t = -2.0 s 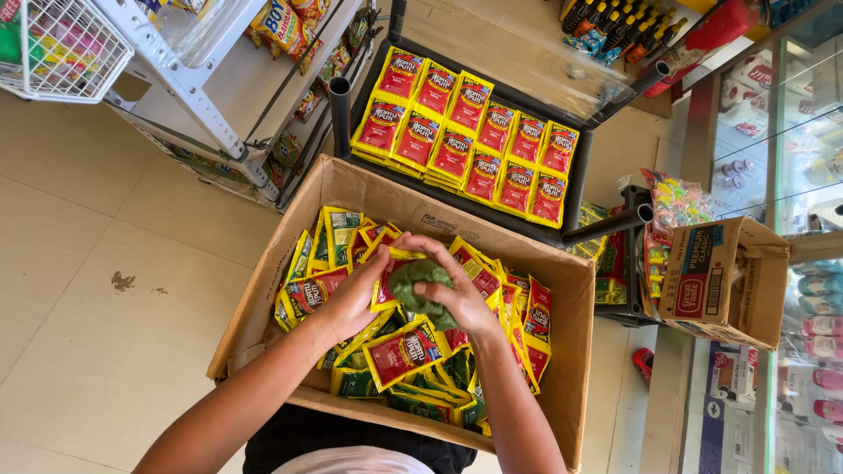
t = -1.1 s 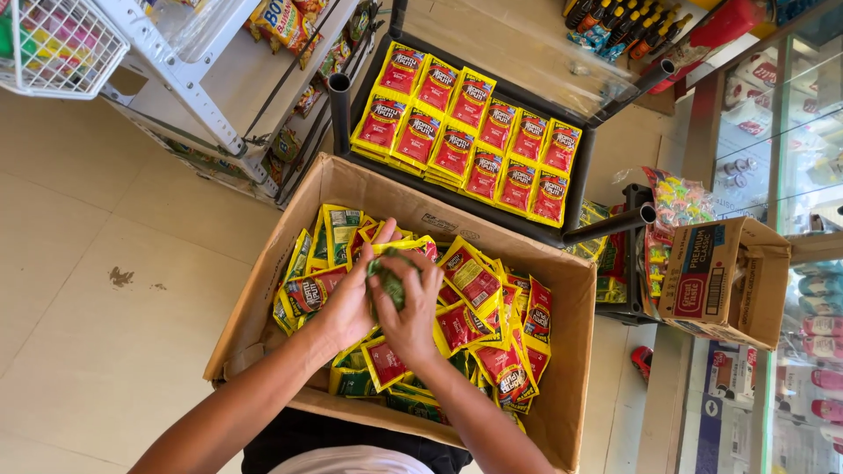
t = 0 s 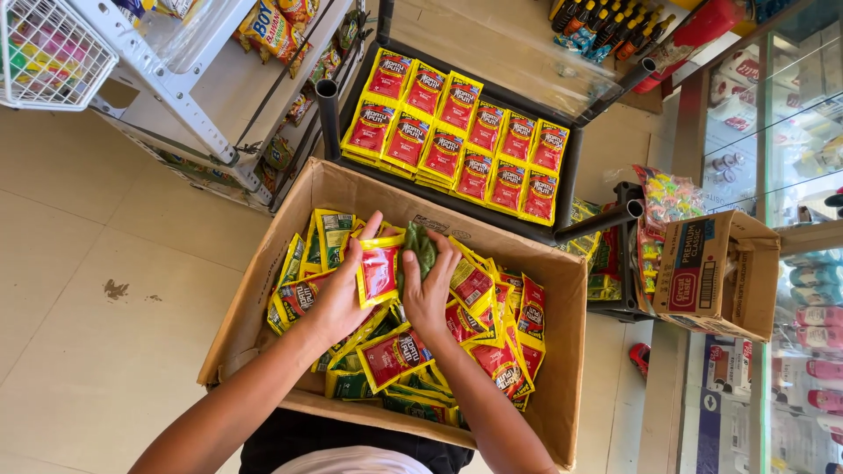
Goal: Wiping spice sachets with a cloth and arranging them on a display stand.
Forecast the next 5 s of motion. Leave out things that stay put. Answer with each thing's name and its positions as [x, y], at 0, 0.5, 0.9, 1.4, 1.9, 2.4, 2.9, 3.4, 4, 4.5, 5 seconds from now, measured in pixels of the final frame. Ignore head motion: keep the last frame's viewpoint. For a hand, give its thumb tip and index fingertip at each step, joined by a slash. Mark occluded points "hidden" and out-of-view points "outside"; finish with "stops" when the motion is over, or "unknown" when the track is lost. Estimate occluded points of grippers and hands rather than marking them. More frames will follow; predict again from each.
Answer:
green cloth: [419, 248] [401, 269] [370, 282] [388, 274] [432, 246] [461, 278] [445, 302] [467, 298] [450, 297] [442, 284] [404, 264]
small stack of red and yellow sachets: [383, 270] [378, 261] [398, 256] [399, 258] [395, 280] [387, 274] [379, 288] [422, 293] [406, 261] [406, 260] [397, 249]
left hand: [354, 232]/[380, 208] [338, 229]/[366, 209] [353, 236]/[379, 216] [362, 240]/[388, 219] [374, 250]/[406, 229] [347, 233]/[391, 216] [358, 239]/[392, 232] [390, 262]/[403, 225] [385, 261]/[404, 244] [379, 260]/[403, 261] [388, 243]/[407, 243]
right hand: [412, 250]/[428, 229] [390, 282]/[406, 250] [362, 295]/[371, 264] [375, 277]/[384, 258] [437, 245]/[440, 236] [464, 263]/[444, 234] [430, 300]/[422, 291] [466, 283]/[448, 272] [456, 304]/[434, 256] [440, 275]/[426, 245] [392, 260]/[391, 246]

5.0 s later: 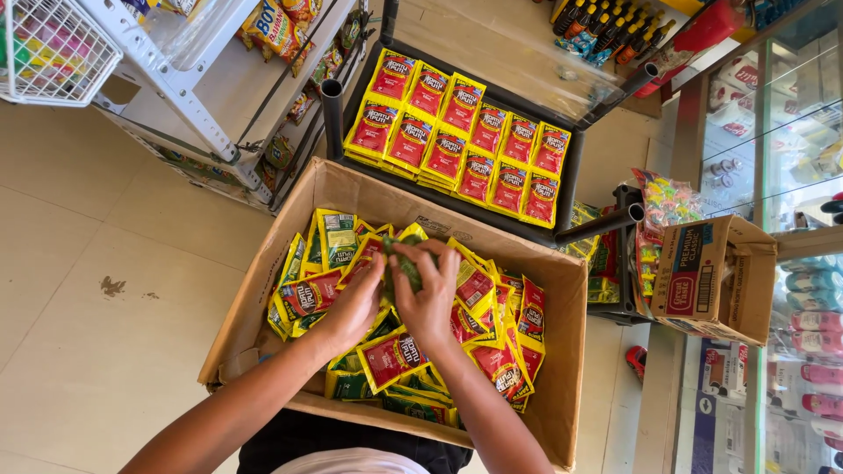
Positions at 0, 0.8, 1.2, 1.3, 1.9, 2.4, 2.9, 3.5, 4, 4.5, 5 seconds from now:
green cloth: [406, 265] [414, 264] [447, 246] [465, 253] [448, 294] [443, 310] [446, 302] [423, 316] [447, 302] [456, 294] [452, 308]
small stack of red and yellow sachets: [399, 249] [398, 267] [412, 270] [412, 269] [415, 268] [409, 273] [409, 278] [397, 289] [387, 274] [393, 280] [400, 289]
left hand: [391, 244]/[409, 243] [394, 258]/[420, 250] [392, 265]/[413, 256] [395, 257]/[417, 244] [399, 267]/[423, 241] [402, 281]/[395, 258] [400, 295]/[401, 283] [399, 309]/[411, 266] [367, 275]/[398, 242] [377, 267]/[400, 229] [393, 264]/[412, 255]
right hand: [394, 260]/[393, 246] [404, 259]/[404, 250] [437, 238]/[445, 227] [458, 235]/[469, 220] [436, 283]/[429, 270] [433, 319]/[419, 276] [430, 299]/[415, 280] [413, 310]/[399, 302] [433, 291]/[425, 240] [440, 278]/[426, 249] [435, 290]/[433, 285]

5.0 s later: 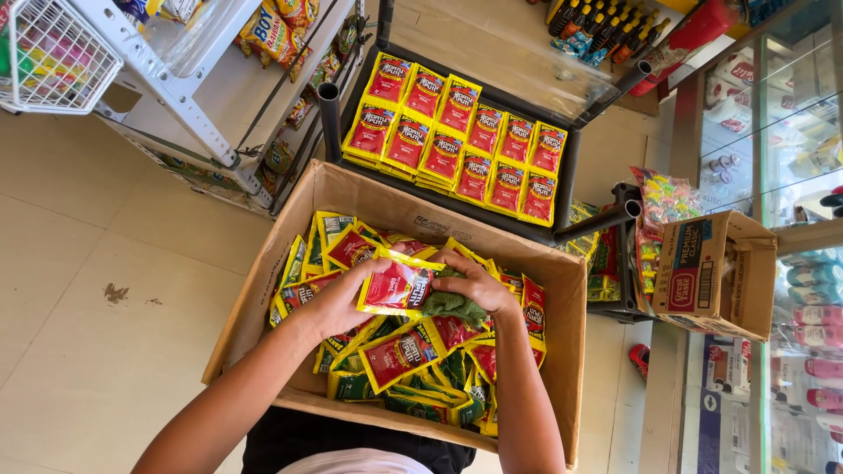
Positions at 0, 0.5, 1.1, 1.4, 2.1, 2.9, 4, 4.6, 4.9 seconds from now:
green cloth: [452, 303] [458, 250] [407, 264] [402, 269] [409, 257] [382, 275] [408, 259] [416, 265] [401, 268]
small stack of red and yellow sachets: [399, 284] [403, 284] [380, 275] [381, 279] [380, 272] [390, 264] [383, 278] stops
left hand: [392, 259]/[411, 251] [384, 237]/[404, 223] [353, 242]/[376, 220] [361, 239]/[388, 220] [348, 236]/[374, 216] [361, 240]/[386, 222] [363, 238]/[389, 220] [356, 239]/[384, 222] [361, 238]/[394, 220]
right hand: [434, 285]/[432, 280] [483, 223]/[475, 210] [400, 256]/[398, 250] [396, 258]/[394, 246] [405, 252]/[406, 238] [372, 276]/[374, 259] [400, 253]/[403, 242] [413, 257]/[416, 246] [388, 262]/[392, 250]

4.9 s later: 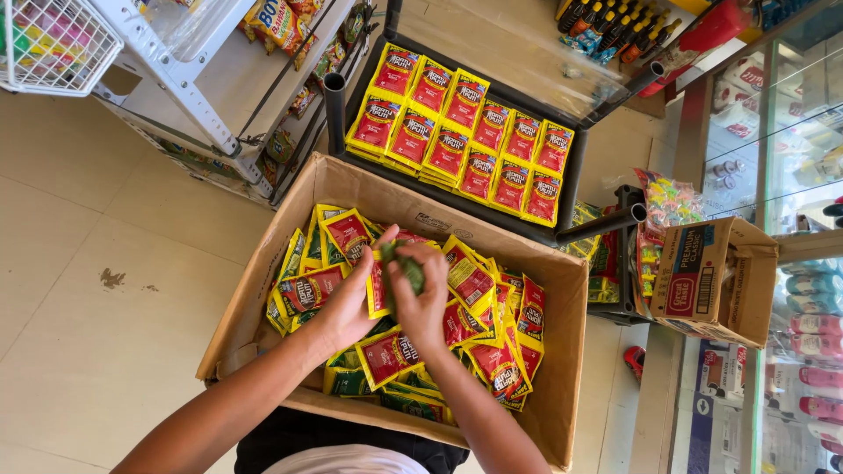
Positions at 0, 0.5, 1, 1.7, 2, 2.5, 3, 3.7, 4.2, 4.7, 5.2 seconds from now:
green cloth: [404, 270] [469, 268] [459, 301] [471, 287] [464, 296] [457, 282] [420, 280] [426, 285] [441, 282] [450, 277] [452, 277]
small stack of red and yellow sachets: [381, 283] [389, 265] [381, 278] [447, 260] [438, 260] [411, 260] [402, 262] [412, 261] [415, 266] [410, 271] [411, 275]
left hand: [365, 239]/[399, 221] [344, 222]/[378, 202] [341, 222]/[378, 201] [411, 279]/[412, 234] [425, 292]/[416, 254] [398, 270]/[400, 265] [398, 280]/[399, 278] [399, 281]/[404, 285] [405, 290]/[411, 291] [409, 295]/[415, 294] [410, 307]/[415, 300]
right hand: [391, 264]/[396, 251] [467, 240]/[465, 212] [448, 297]/[429, 275] [487, 246]/[478, 233] [473, 260]/[469, 251] [451, 253]/[442, 239] [406, 289]/[396, 259] [407, 294]/[399, 279] [424, 294]/[411, 279] [439, 275]/[435, 261] [443, 272]/[441, 263]

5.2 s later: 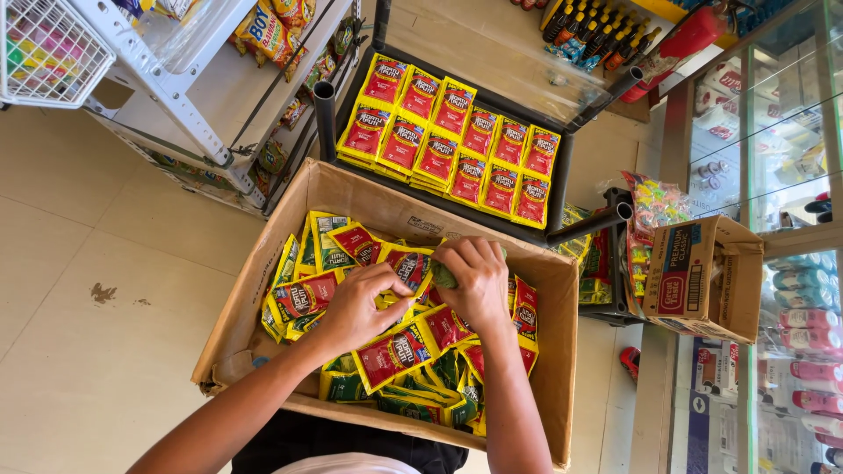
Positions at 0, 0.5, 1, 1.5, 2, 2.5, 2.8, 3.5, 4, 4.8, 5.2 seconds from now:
green cloth: [447, 271] [424, 284] [435, 269] [411, 269] [405, 268] [418, 265] [426, 268] [402, 282] [432, 254] [456, 289] [454, 305]
small stack of red and yellow sachets: [407, 270] [398, 274] [396, 280] [377, 266] [370, 254] [391, 272] [392, 273] [394, 262] [383, 264] [372, 262] [381, 276]
left hand: [406, 301]/[412, 294] [391, 319]/[405, 250] [397, 244]/[403, 223] [354, 232]/[375, 215] [344, 224]/[367, 206] [380, 247]/[392, 217] [379, 248]/[392, 219] [379, 248]/[399, 222] [350, 231]/[382, 209] [324, 213]/[373, 200] [345, 221]/[373, 208]
right hand: [438, 267]/[435, 257] [394, 297]/[383, 291] [444, 255]/[453, 233] [409, 259]/[412, 237] [392, 268]/[402, 244] [413, 251]/[407, 244] [415, 249]/[406, 246] [394, 266]/[387, 261] [420, 249]/[426, 235] [443, 289]/[434, 252] [436, 290]/[431, 286]

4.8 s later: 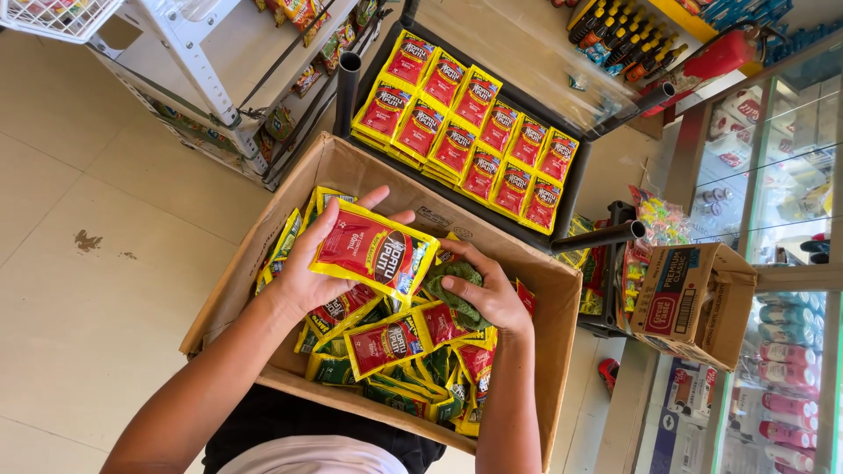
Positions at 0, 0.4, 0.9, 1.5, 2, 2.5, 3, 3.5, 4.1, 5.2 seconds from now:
green cloth: [456, 290] [452, 306] [454, 285] [437, 271] [438, 272] [432, 278] [448, 271] [429, 281] [397, 260] [414, 266]
small stack of red and yellow sachets: [374, 252] [380, 267] [432, 254] [402, 267] [408, 265] [404, 263] [411, 273] [394, 297] [374, 253] [383, 265]
left hand: [330, 194]/[383, 186] [351, 205]/[381, 194] [417, 278]/[420, 235] [403, 267]/[403, 266] [398, 271]/[402, 268] [399, 274]/[400, 274] [403, 281]/[404, 275] [413, 297]/[422, 272] [360, 219]/[393, 213] [375, 228]/[405, 210]
right hand: [443, 288]/[438, 248] [435, 288]/[431, 284] [466, 257]/[464, 247] [416, 278]/[432, 237] [426, 274]/[422, 252] [416, 286]/[411, 264] [431, 270]/[430, 260] [397, 281]/[392, 273] [390, 255]/[388, 235] [413, 247]/[406, 237]

